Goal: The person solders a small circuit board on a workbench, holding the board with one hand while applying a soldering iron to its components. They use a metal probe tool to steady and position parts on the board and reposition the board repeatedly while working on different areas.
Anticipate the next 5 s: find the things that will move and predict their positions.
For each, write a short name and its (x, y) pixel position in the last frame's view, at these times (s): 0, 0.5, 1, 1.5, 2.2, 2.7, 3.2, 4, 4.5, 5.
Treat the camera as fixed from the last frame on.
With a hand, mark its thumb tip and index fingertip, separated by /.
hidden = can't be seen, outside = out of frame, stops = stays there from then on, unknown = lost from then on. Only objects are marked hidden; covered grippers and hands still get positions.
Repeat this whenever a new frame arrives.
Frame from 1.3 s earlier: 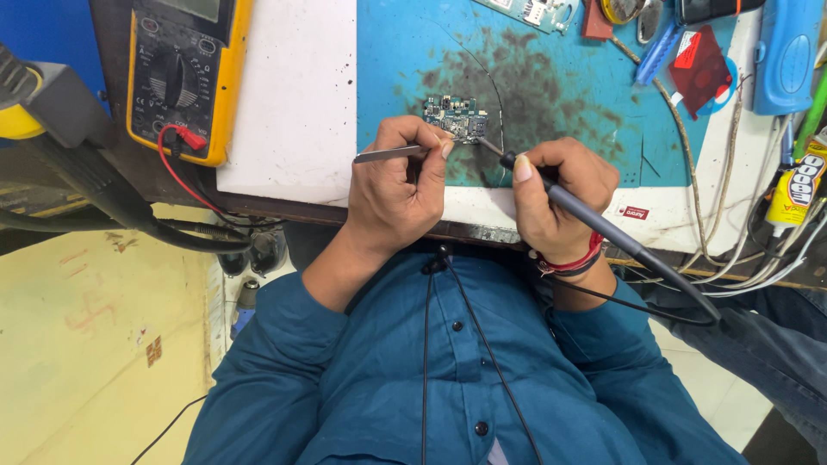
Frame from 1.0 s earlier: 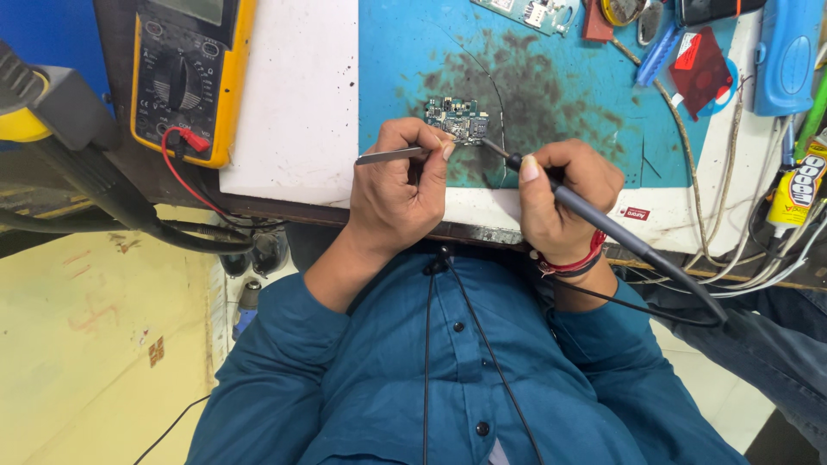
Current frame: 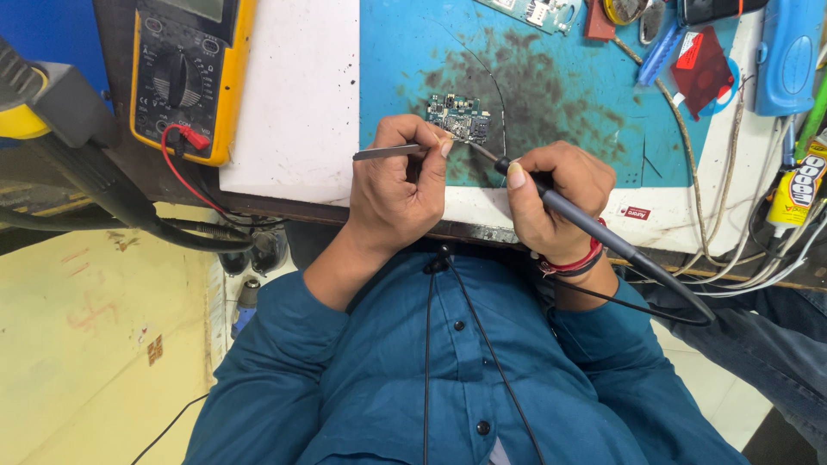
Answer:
small circuit board: (457, 118) (457, 118) (459, 118) (459, 118) (459, 117) (460, 120) (455, 137) stops
grey soldering iron: (567, 209) (565, 208) (566, 208) (567, 208) (567, 207) (537, 199) (526, 194) (572, 199) stops
metal tweezers: (404, 150) (405, 150) (406, 150) (406, 150) (406, 150) (388, 140) (396, 149) (399, 143) stops
left hand: (444, 141)/(429, 136) (444, 142)/(429, 138) (447, 142)/(431, 138) (446, 142)/(429, 138) (447, 142)/(430, 138) (427, 130)/(410, 122) (429, 142)/(415, 134) (438, 137)/(424, 130) stops
right hand: (512, 163)/(524, 172) (510, 160)/(522, 167) (513, 159)/(525, 168) (514, 160)/(524, 169) (514, 161)/(524, 168) (502, 156)/(509, 132) (500, 148)/(503, 118) (515, 159)/(521, 156) stops

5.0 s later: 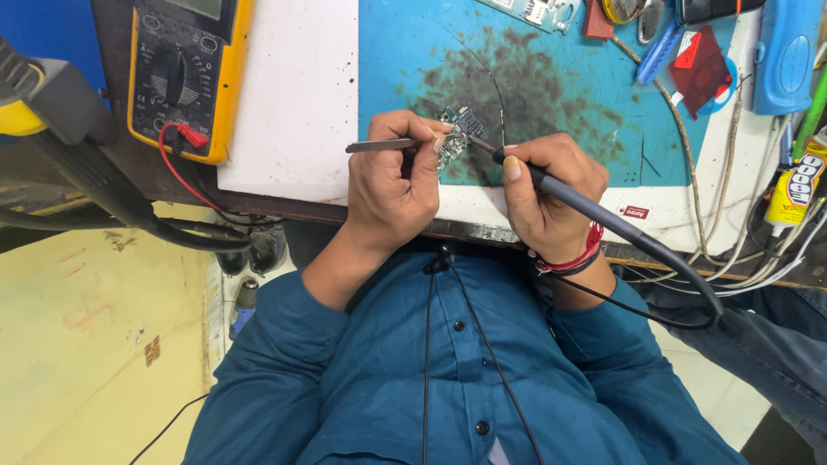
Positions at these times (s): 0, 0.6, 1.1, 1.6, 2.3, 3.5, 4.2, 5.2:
grey soldering iron: (569, 195) (570, 196) (563, 196) (563, 196) (557, 194) (600, 202) (566, 208) (564, 204)
right hand: (508, 157)/(517, 154) (509, 155)/(517, 155) (505, 155)/(514, 155) (505, 155)/(514, 155) (516, 152)/(533, 129) (545, 162)/(539, 164) (509, 162)/(516, 166) (506, 160)/(515, 163)

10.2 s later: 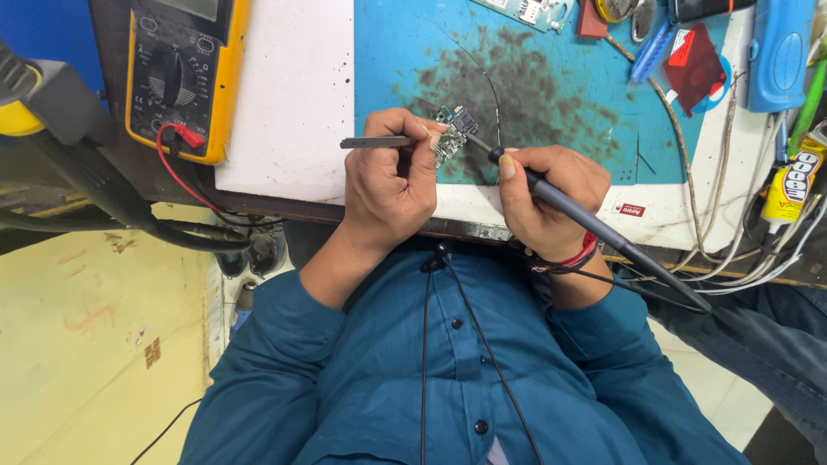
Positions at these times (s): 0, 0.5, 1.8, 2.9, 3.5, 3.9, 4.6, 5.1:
small circuit board: (448, 133) (443, 146) (466, 134) (466, 125) stops
grey soldering iron: (561, 201) (595, 200) (523, 171) (557, 194) (544, 192) (537, 197) stops
metal tweezers: (394, 141) (382, 153) (356, 166) (382, 128) (391, 127) stops
left hand: (434, 135)/(418, 127) (421, 146)/(406, 133) (389, 154)/(379, 137) (427, 121)/(415, 119) stops
right hand: (503, 158)/(514, 160) (550, 170)/(589, 155) (484, 153)/(531, 97) (501, 148)/(509, 152) (490, 149)/(499, 151) stops

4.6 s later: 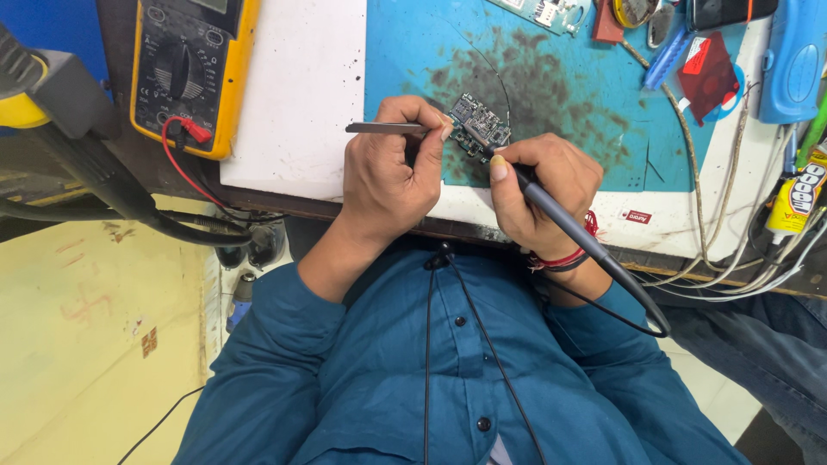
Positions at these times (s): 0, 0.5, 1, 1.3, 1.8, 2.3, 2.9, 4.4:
small circuit board: (478, 127) (476, 127) (473, 124) (480, 119) (474, 110) stops
grey soldering iron: (548, 204) (544, 204) (502, 168) (513, 157) (515, 166) (537, 176) (559, 201) (559, 200)
right hand: (497, 155)/(505, 158) (497, 156)/(505, 156) (478, 154)/(486, 107) (489, 145)/(501, 108) (506, 134)/(501, 106) (506, 137)/(527, 111) (510, 156)/(516, 158) (510, 154)/(516, 156)

